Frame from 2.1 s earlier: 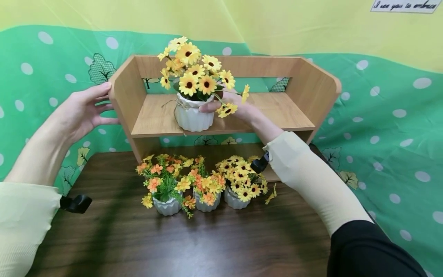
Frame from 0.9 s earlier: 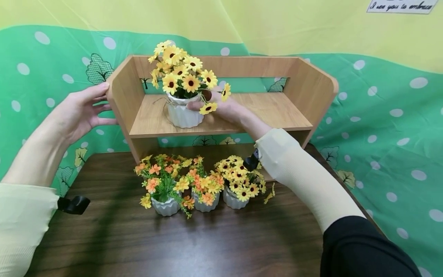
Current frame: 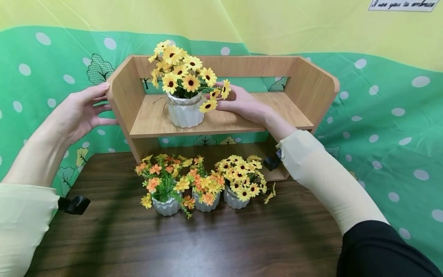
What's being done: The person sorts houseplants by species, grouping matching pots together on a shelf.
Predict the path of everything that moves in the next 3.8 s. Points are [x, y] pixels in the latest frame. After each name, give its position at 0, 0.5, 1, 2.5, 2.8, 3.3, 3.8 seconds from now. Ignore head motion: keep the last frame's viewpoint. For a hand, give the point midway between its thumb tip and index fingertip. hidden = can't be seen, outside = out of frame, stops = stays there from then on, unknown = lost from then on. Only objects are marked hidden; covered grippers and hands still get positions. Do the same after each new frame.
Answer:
right hand: [218, 94] [240, 91] [255, 99] [292, 140] [286, 152] [276, 169] [270, 180]

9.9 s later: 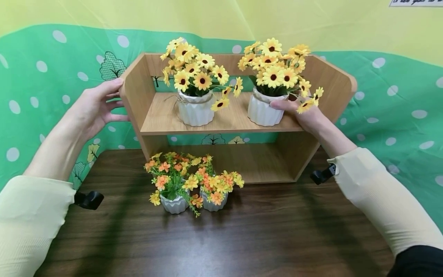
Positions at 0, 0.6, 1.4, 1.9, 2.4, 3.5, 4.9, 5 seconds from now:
right hand: [281, 90] [278, 90] [281, 95] [291, 102] [303, 103] [301, 132] [254, 167] [252, 170]

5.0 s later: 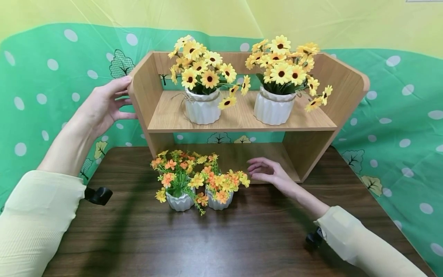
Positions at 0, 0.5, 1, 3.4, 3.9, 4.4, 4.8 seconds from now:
white pot of orange and yellow flowers: [221, 187] [221, 187] [221, 187] [230, 156] [220, 156] [210, 158] [207, 159]
right hand: [258, 169] [245, 183] [235, 189] [241, 151] [230, 151] [223, 151] [219, 155]

